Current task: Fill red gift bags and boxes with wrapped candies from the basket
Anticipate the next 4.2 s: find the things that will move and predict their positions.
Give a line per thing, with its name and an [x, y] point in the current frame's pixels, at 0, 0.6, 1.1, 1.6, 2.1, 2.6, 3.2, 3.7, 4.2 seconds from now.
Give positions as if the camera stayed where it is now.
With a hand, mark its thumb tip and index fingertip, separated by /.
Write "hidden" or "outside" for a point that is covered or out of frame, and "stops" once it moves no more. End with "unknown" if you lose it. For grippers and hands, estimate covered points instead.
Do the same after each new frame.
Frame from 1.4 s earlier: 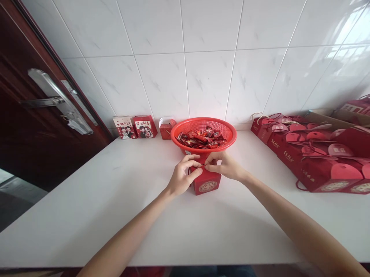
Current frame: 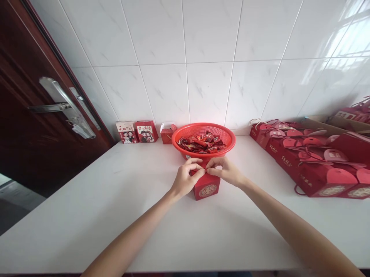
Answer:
red gift box with cord handles: [206, 185] [206, 187] [206, 187] [205, 183] [202, 180] [207, 181] [223, 177] stops
left hand: [204, 169]/[205, 174] [204, 172]/[204, 175] [202, 172]/[203, 176] [186, 175]/[188, 171] [182, 173]/[184, 166] [179, 149]/[186, 146] [222, 145]/[224, 137] [223, 173]/[218, 169] [225, 174]/[218, 166]
right hand: [207, 171]/[207, 173] [207, 174]/[208, 174] [207, 173]/[208, 174] [214, 159]/[214, 157] [222, 158]/[216, 152] [216, 140]/[222, 151] [212, 153]/[219, 145] [218, 155]/[224, 146] [231, 161]/[223, 157]

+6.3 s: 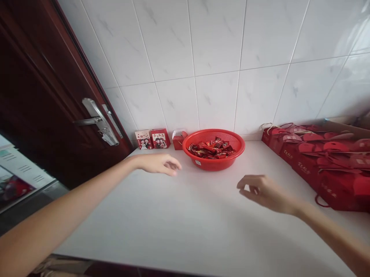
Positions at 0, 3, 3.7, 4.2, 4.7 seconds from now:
gift bag with cartoon wedding couple and cream top: [144, 140] hidden [208, 172] [206, 178] [206, 176]
right hand: [241, 189]/[239, 193] [224, 194]/[224, 196] [219, 157]/[221, 173] [211, 153]/[221, 163] [222, 138]/[223, 140]

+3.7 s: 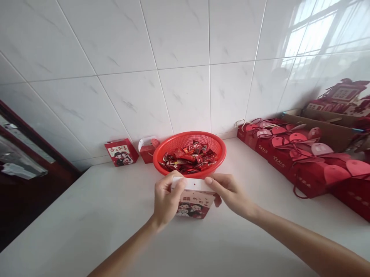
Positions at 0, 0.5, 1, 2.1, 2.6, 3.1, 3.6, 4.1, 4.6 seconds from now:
handful of red wrapped candies: hidden hidden hidden [203, 136] [213, 130] [218, 129] [216, 133] [212, 136] [205, 137]
left hand: [185, 177]/[181, 191] [183, 178]/[180, 187] [183, 151]/[187, 156] [206, 140]/[204, 135] [201, 150]/[202, 148] [194, 145]/[200, 140] [203, 154]/[203, 152] [193, 129]/[195, 129] [203, 133]/[201, 129]
right hand: [206, 178]/[209, 196] [194, 170]/[207, 180] [203, 143]/[204, 146] [200, 136]/[202, 137] [209, 130]/[214, 133] [209, 129]/[214, 132] [209, 131]/[212, 132] [211, 132]/[207, 130] [207, 133]/[204, 133]

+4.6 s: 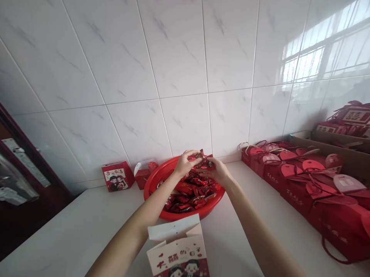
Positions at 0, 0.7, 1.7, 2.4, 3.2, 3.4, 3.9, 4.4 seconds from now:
left hand: [201, 158]/[200, 153] [204, 166]/[205, 157] [178, 174]/[173, 172] [189, 175]/[190, 172] [190, 162]/[187, 155] [187, 164]/[185, 159] [189, 172]/[179, 171] [192, 157]/[188, 159]

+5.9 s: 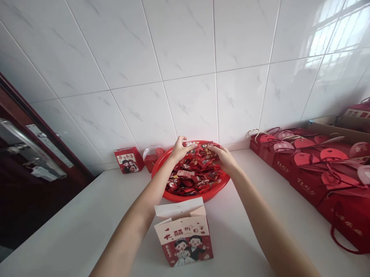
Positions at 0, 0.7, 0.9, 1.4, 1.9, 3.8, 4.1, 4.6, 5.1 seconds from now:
handful of red wrapped candies: [211, 151] [216, 147] [217, 147] [219, 146] [210, 149] [212, 147] [212, 147] [207, 148] [209, 150]
left hand: [198, 145]/[188, 140] [194, 141]/[194, 138] [200, 142]/[197, 143] [199, 140]/[193, 142] [199, 140]/[195, 141] [195, 155]/[191, 149] [193, 143]/[192, 139] [206, 152]/[205, 143] [205, 153]/[206, 146]
right hand: [207, 147]/[207, 149] [215, 142]/[214, 142] [216, 142]/[215, 142] [217, 139]/[218, 140] [208, 144]/[208, 145] [209, 146]/[210, 142] [209, 148]/[210, 143] [206, 146]/[207, 146] [207, 146]/[208, 147]

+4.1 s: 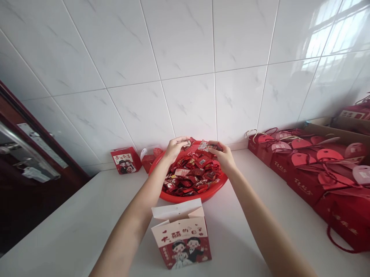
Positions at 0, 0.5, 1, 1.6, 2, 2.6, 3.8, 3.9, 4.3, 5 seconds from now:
left hand: [191, 143]/[190, 139] [204, 152]/[204, 144] [204, 154]/[205, 146] [203, 143]/[201, 140] [202, 143]/[200, 145] [201, 140]/[200, 146] [202, 142]/[202, 148] [204, 142]/[203, 148] [204, 142]/[203, 144] [159, 224]/[171, 223]
right hand: [207, 149]/[208, 143] [205, 147]/[206, 146] [206, 147]/[207, 148] [201, 152]/[205, 155] [201, 152]/[204, 154] [203, 149]/[206, 152] [212, 138]/[205, 147] [211, 138]/[204, 147] [201, 152]/[202, 151] [202, 149]/[205, 150]

